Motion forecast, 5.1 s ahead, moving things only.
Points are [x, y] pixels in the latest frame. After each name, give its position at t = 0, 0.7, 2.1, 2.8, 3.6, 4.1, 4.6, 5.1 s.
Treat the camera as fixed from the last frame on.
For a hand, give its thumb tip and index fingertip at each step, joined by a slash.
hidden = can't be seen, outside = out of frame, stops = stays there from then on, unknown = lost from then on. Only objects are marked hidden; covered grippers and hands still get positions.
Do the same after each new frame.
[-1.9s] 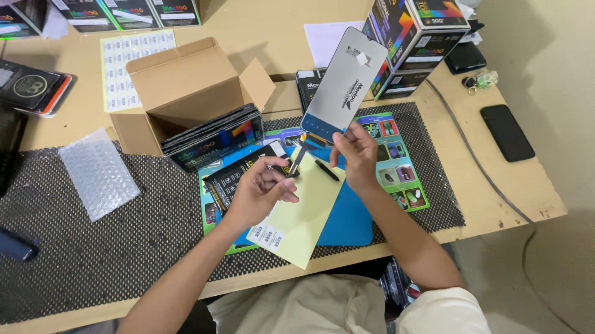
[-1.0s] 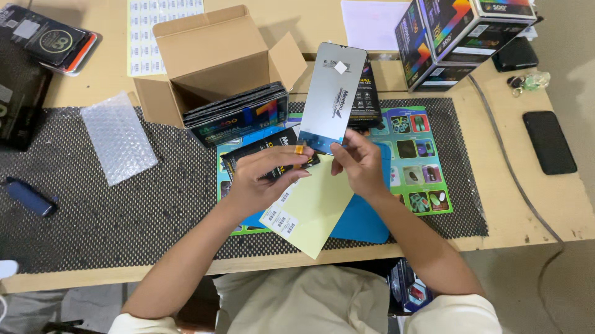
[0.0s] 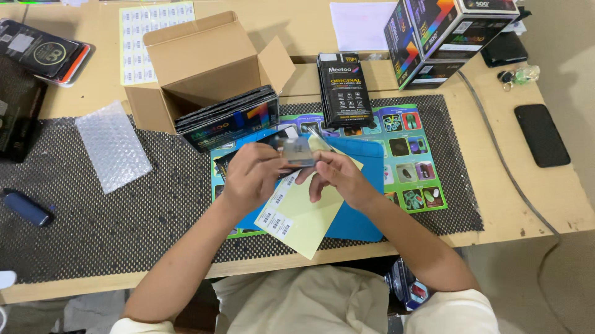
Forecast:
phone screen with flex cable: [297, 151] [287, 117] [289, 94] [291, 120] [309, 146] [312, 159] [315, 149] [320, 139]
left hand: [282, 164]/[290, 163] [244, 123]/[244, 126] [269, 143]/[262, 123] [261, 158]/[260, 135] [282, 159]/[291, 144] [269, 143]/[280, 150] [274, 144]/[287, 153] [273, 140]/[287, 147]
right hand: [316, 162]/[302, 167] [341, 129]/[340, 124] [365, 133]/[366, 135] [345, 162]/[352, 161] [367, 123]/[369, 133] [367, 124]/[364, 134] [370, 124]/[370, 132] [375, 122]/[376, 133]

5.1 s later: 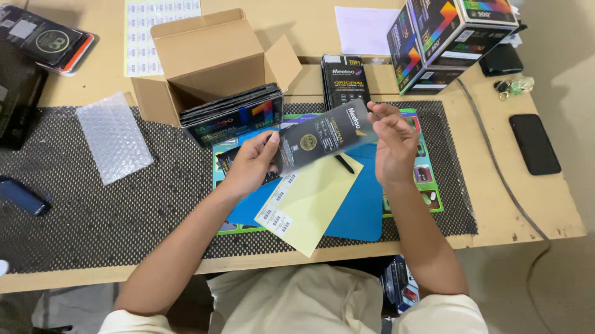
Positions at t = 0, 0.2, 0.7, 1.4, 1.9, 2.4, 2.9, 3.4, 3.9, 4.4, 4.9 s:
phone screen with flex cable: [323, 137] [319, 133] [304, 119] [313, 125] [310, 123] [318, 134] [322, 169] [279, 119] [266, 110] [267, 113] [273, 116]
left hand: [276, 136]/[289, 144] [273, 135]/[288, 139] [267, 131]/[284, 121] [275, 141]/[288, 124] [268, 137]/[282, 119] [268, 135]/[286, 124] [300, 166]/[326, 179] [288, 154]/[280, 121] [281, 144]/[267, 108] [276, 144]/[266, 115] [280, 145]/[275, 120]
right hand: [377, 123]/[377, 134] [373, 120]/[375, 131] [337, 139]/[332, 129] [331, 134]/[319, 122] [377, 114]/[389, 83] [350, 126]/[357, 117] [342, 149]/[349, 137] [313, 154]/[312, 149] [295, 175]/[295, 170] [294, 182]/[293, 171] [295, 181]/[297, 176]

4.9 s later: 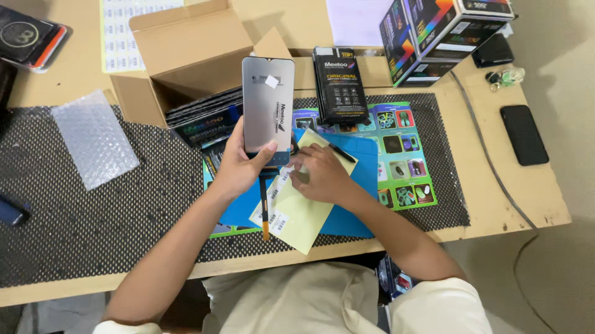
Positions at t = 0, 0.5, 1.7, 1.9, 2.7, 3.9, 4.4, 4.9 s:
phone screen with flex cable: [268, 109] [274, 114] [313, 146] [312, 147] [267, 137] [292, 156] stops
yellow label backing sheet: [301, 199] [322, 199] [325, 207] stops
black and clear pen: [334, 148] [334, 148] hidden hidden [328, 136] [343, 150] stops
small white barcode label: [286, 173] [304, 173] [311, 152] [306, 151] [265, 138] [292, 154] stops
left hand: [276, 141]/[270, 114] [282, 146]/[275, 121] [302, 173]/[309, 160] [303, 171]/[308, 157] [276, 138]/[273, 132] [300, 169]/[292, 151] stops
right hand: [291, 177]/[293, 171] [309, 173]/[303, 161] [313, 153]/[345, 153] [316, 148]/[324, 140] [339, 146]/[341, 143] [304, 144]/[316, 151] stops

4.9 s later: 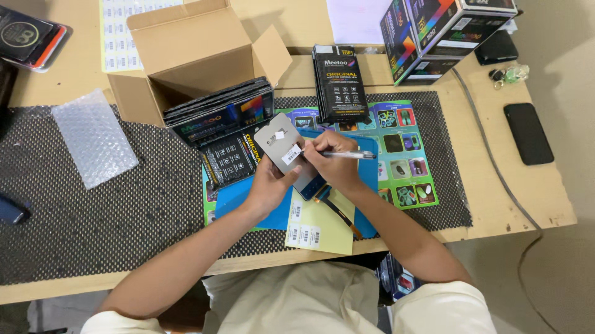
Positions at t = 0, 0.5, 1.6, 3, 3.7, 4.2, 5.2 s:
phone screen with flex cable: [292, 156] [291, 155] [288, 164] [330, 113] hidden hidden hidden
black Meetoo screen sleeve: [238, 156] [238, 156] [238, 156] [266, 147] [279, 138] [217, 89] [210, 82]
black and clear pen: [342, 154] [333, 158] [328, 177] stops
small white barcode label: [291, 154] [292, 154] [291, 162] [332, 113] hidden hidden hidden
left hand: [300, 169]/[292, 149] [300, 167]/[293, 148] [282, 151]/[286, 140] [292, 164]/[275, 130] [264, 142]/[267, 127] [191, 91]/[199, 87] [232, 109]/[211, 86]
right hand: [305, 141]/[316, 153] [307, 142]/[318, 152] [329, 129]/[324, 111] [367, 109]/[376, 91] [322, 135]/[320, 112] [355, 109]/[367, 89] [360, 101]/[369, 95]

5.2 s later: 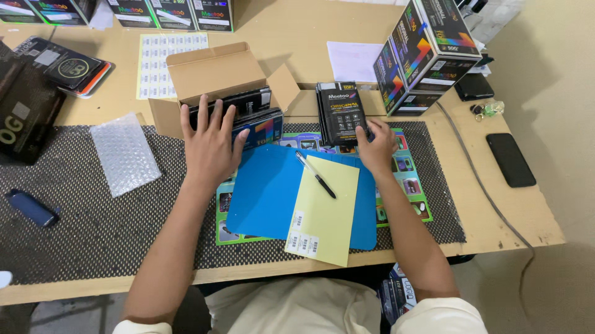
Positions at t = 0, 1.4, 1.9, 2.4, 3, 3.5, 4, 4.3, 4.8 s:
phone screen with flex cable: hidden hidden [353, 135] [322, 160] [312, 125] [316, 121] [314, 122] [311, 124] [337, 108]
black Meetoo screen sleeve: [343, 112] [302, 162] [297, 158] [279, 147] stops
left hand: [249, 127]/[232, 109] [298, 183]/[312, 155] [285, 186]/[289, 143] [300, 177]/[308, 161] [306, 184]/[306, 166] [306, 178]/[316, 183] [308, 178]/[316, 183] [310, 179]/[311, 172] [306, 177]/[311, 165]
right hand: [358, 128]/[365, 123] [315, 167]/[318, 167] [397, 117]/[385, 134] [341, 150]/[332, 150] [325, 171]/[319, 163] [329, 163]/[321, 156] [326, 163]/[318, 155] [320, 166]/[314, 160] [339, 150]/[333, 142]

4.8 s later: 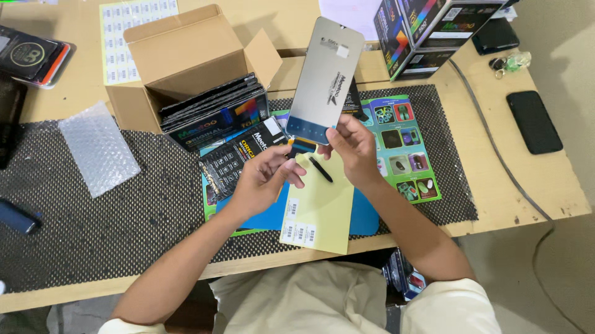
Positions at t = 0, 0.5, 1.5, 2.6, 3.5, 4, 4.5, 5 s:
phone screen with flex cable: [324, 82] [354, 64] [286, 113] [257, 139] [295, 118] [281, 115] [271, 83] [285, 112]
left hand: [293, 166]/[299, 151] [302, 180]/[308, 161] [295, 177]/[295, 161] [204, 136]/[209, 135] [287, 145]/[277, 136] [274, 155]/[272, 149] [259, 153]/[253, 135] [262, 166]/[259, 123]
right hand: [329, 131]/[323, 122] [355, 105]/[351, 98] [306, 152]/[297, 147] [288, 165]/[300, 132] [340, 108]/[343, 102] [299, 146]/[296, 145] [357, 135]/[354, 139] [354, 141]/[355, 139]

